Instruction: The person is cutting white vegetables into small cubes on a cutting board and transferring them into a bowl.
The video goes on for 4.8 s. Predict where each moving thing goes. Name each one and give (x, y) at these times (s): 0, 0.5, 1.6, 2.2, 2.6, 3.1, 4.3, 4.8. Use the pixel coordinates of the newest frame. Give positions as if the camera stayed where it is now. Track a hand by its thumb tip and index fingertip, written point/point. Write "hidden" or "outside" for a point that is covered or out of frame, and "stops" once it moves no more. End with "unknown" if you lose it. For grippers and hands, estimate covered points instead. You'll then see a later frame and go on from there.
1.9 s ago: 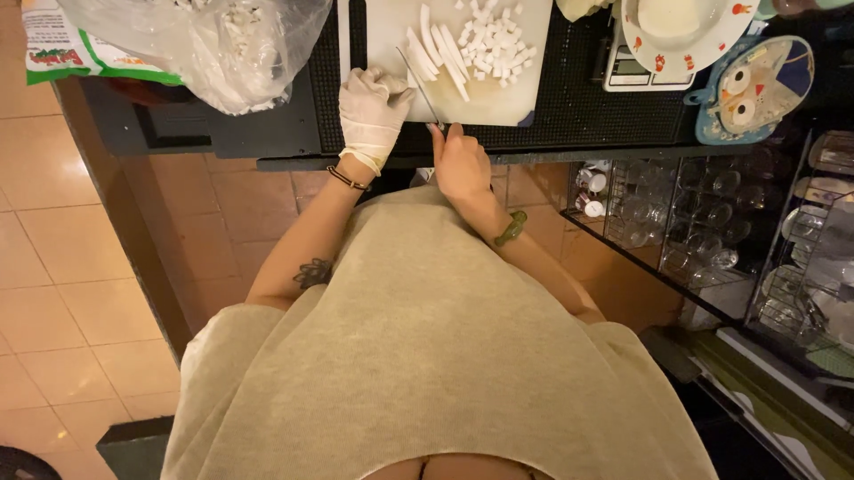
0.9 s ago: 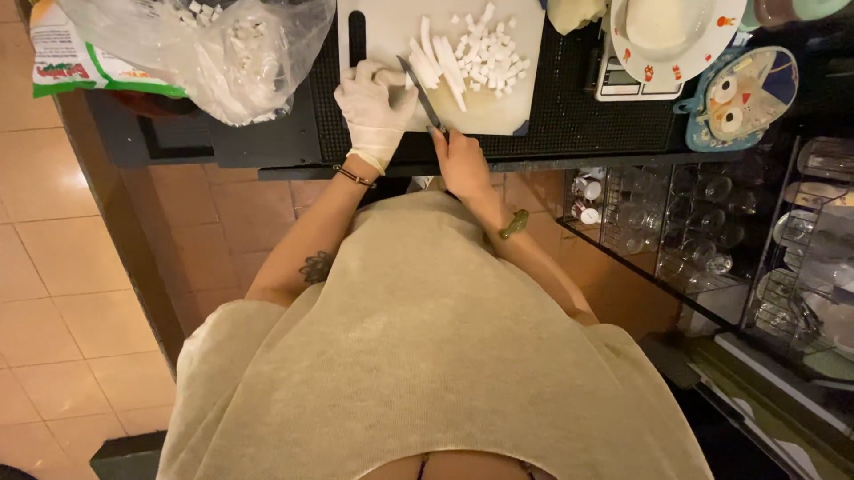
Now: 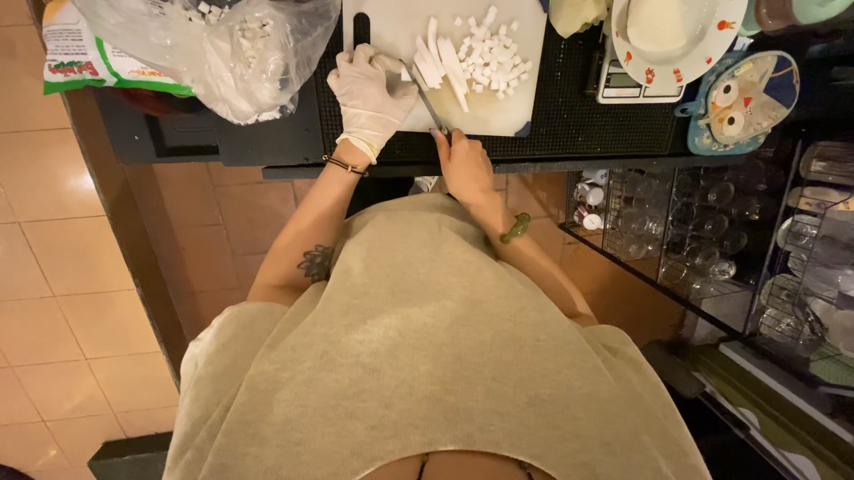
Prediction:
small kitchen knife: (431, 111) (431, 122) (422, 123) (424, 124) (440, 112) (480, 93) (431, 114) (428, 114)
small bunch of white vegetable strips: (403, 75) (402, 74) (386, 89) (392, 92) (396, 83) (406, 70) (394, 73) (393, 74)
left hand: (412, 85)/(395, 71) (403, 79)/(392, 65) (392, 99)/(377, 88) (398, 99)/(384, 96) (401, 84)/(391, 83) (409, 73)/(397, 67) (395, 76)/(393, 73) (398, 79)/(392, 76)
right hand: (437, 132)/(450, 149) (438, 143)/(455, 159) (428, 145)/(447, 160) (429, 146)/(447, 163) (446, 131)/(451, 155) (483, 119)/(478, 147) (438, 133)/(454, 152) (437, 134)/(456, 156)

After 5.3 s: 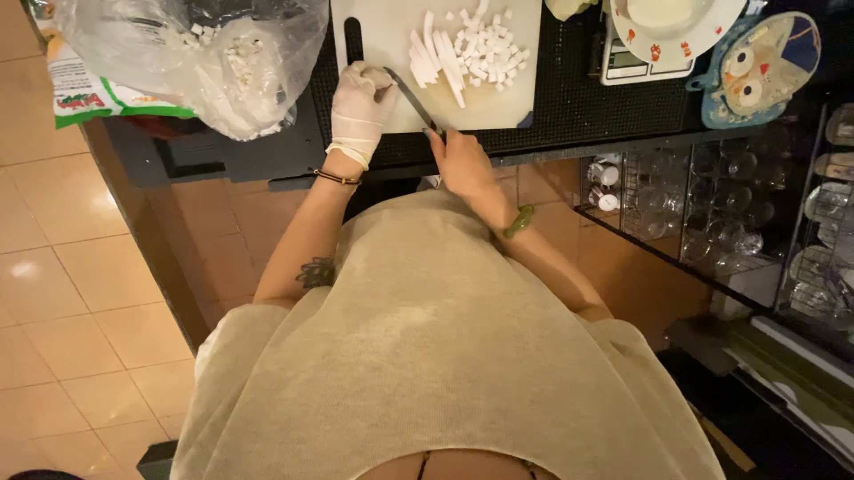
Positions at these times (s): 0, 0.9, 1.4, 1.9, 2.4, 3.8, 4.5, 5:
small kitchen knife: (420, 111) (503, 92) (497, 96) (435, 114) (439, 112) (419, 112) (434, 116) (434, 117)
pair of white vegetable strips: (420, 63) (420, 63) (410, 81) (400, 94) (401, 93) (391, 90) (410, 99) (410, 100)
left hand: (395, 88)/(388, 84) (393, 42)/(416, 24) (401, 98)/(388, 75) (392, 108)/(386, 88) (407, 105)/(404, 95) (401, 102)/(390, 90) (418, 112)/(413, 102) (416, 109)/(414, 97)
right hand: (431, 131)/(446, 148) (505, 117)/(509, 134) (499, 125)/(503, 138) (444, 139)/(455, 145) (447, 137)/(458, 151) (427, 136)/(440, 146) (441, 142)/(454, 154) (444, 144)/(458, 154)

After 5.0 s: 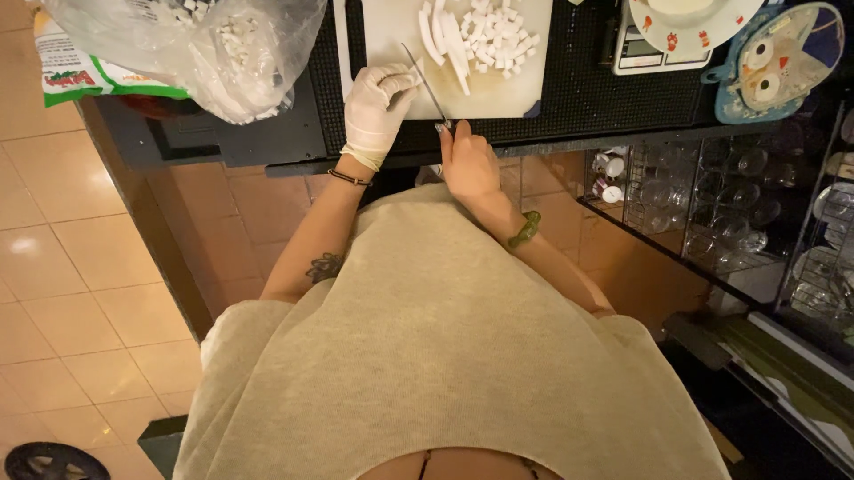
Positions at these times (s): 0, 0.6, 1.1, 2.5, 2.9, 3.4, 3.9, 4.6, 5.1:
left hand: (415, 90)/(413, 77) (417, 92)/(413, 83) (416, 91)/(413, 85) (417, 91)/(399, 95) (415, 95)/(398, 98) (416, 92)/(400, 94) (416, 92)/(398, 96) (415, 96)/(399, 100) (408, 92)/(391, 94)

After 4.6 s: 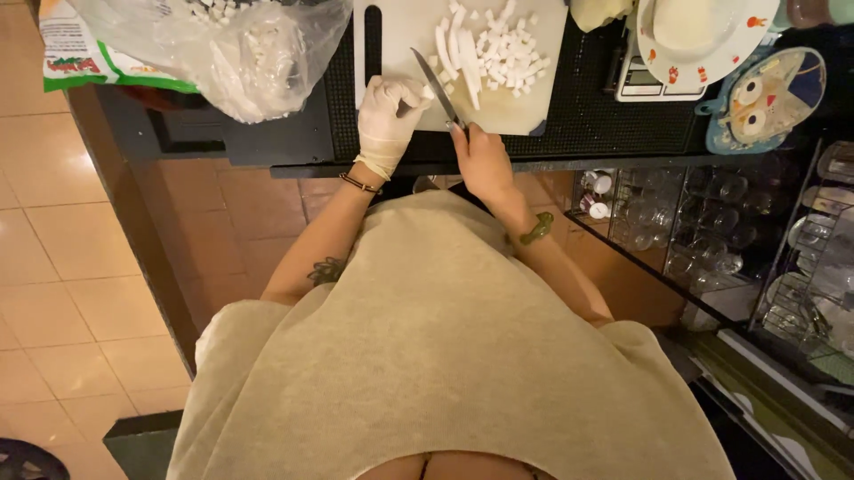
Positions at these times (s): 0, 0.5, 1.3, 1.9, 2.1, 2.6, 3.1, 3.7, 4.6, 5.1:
small kitchen knife: (444, 101) (442, 106) (447, 105) (465, 92) (488, 87) (501, 97) (462, 130) (445, 97) (480, 82) (503, 79)
short white vegetable strip: hidden hidden hidden (444, 38) (444, 38) (438, 34) (421, 50) (400, 70) hidden hidden
long curved white vegetable strip: (454, 37) (454, 37) (454, 37) (454, 37) (454, 37) (454, 37) (454, 37) (454, 37) (454, 37) (468, 9)
left hand: (427, 101)/(411, 104) (420, 97)/(404, 98) (418, 100)/(408, 103) (439, 105)/(421, 67) (441, 85)/(435, 67) outside (411, 37)/(408, 15) (397, 87)/(384, 86) (433, 49)/(408, 43) outside
right hand: (454, 127)/(466, 141) (450, 130)/(466, 147) (454, 129)/(468, 140) (473, 113)/(476, 144) (497, 113)/(498, 134) (505, 125)/(513, 135) (465, 148)/(480, 159) (449, 121)/(460, 136) (483, 114)/(487, 128) (502, 111)/(502, 131)

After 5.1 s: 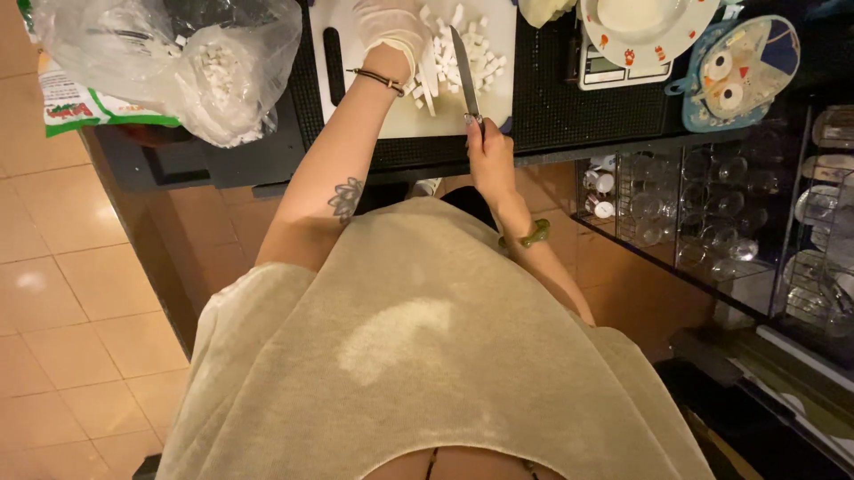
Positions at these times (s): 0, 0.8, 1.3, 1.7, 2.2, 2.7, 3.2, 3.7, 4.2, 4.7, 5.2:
small kitchen knife: (468, 89) (429, 99) (422, 112) (422, 115) (420, 118) stops
short white vegetable strip: hidden (368, 76) (378, 70) (378, 87) (385, 95) stops
long curved white vegetable strip: (423, 29) (381, 93) (385, 89) (383, 91) (386, 103) stops
left hand: (422, 17)/(409, 12) (368, 89)/(359, 89) (382, 80)/(371, 85) (388, 100)/(356, 83) (376, 111)/(384, 89) (380, 110)/(386, 96) (380, 111)/(378, 106) (386, 111)/(380, 110) (388, 114)/(378, 109) stops
right hand: (470, 119)/(474, 138) (439, 131)/(447, 140) (431, 139)/(442, 151) (431, 142)/(441, 153) (426, 143)/(444, 154) (430, 147)/(446, 162) (428, 139)/(442, 150) stops

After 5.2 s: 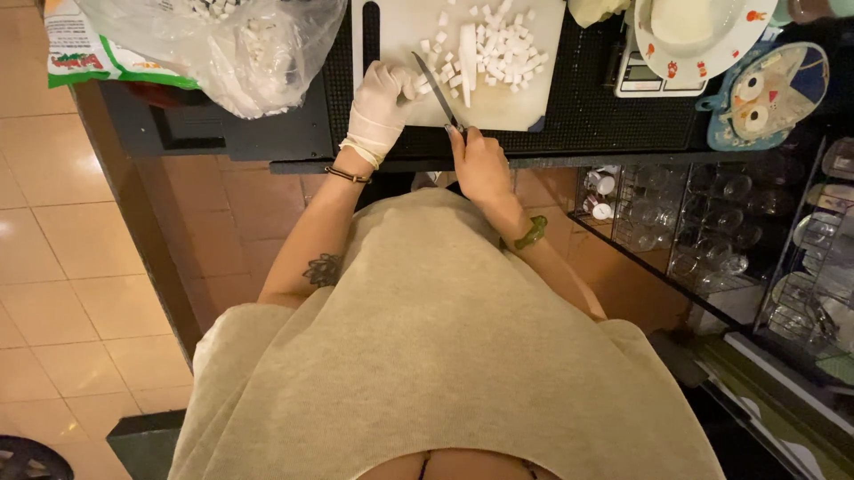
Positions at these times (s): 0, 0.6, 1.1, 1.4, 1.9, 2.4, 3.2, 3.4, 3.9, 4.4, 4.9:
short white vegetable strip: (416, 81) (416, 81) (415, 81) (416, 81) (415, 80) (412, 81) (402, 79) (397, 80) (408, 88) hidden hidden
long curved white vegetable strip: (420, 89) (419, 89) (418, 89) (419, 87) (418, 87) (414, 88) (404, 87) (399, 86) (410, 92) stops
left hand: (421, 97)/(405, 91) (419, 93)/(405, 90) (418, 95)/(404, 91) (415, 97)/(403, 90) (421, 92)/(406, 84) (415, 94)/(403, 89) (410, 87)/(395, 86) (400, 87)/(385, 87) (415, 94)/(400, 95) stops
right hand: (453, 130)/(467, 147) (452, 119)/(466, 137) (448, 130)/(462, 145) (444, 128)/(464, 143) (448, 123)/(463, 136) (442, 128)/(460, 143) (447, 126)/(460, 138) (437, 131)/(449, 147) stops

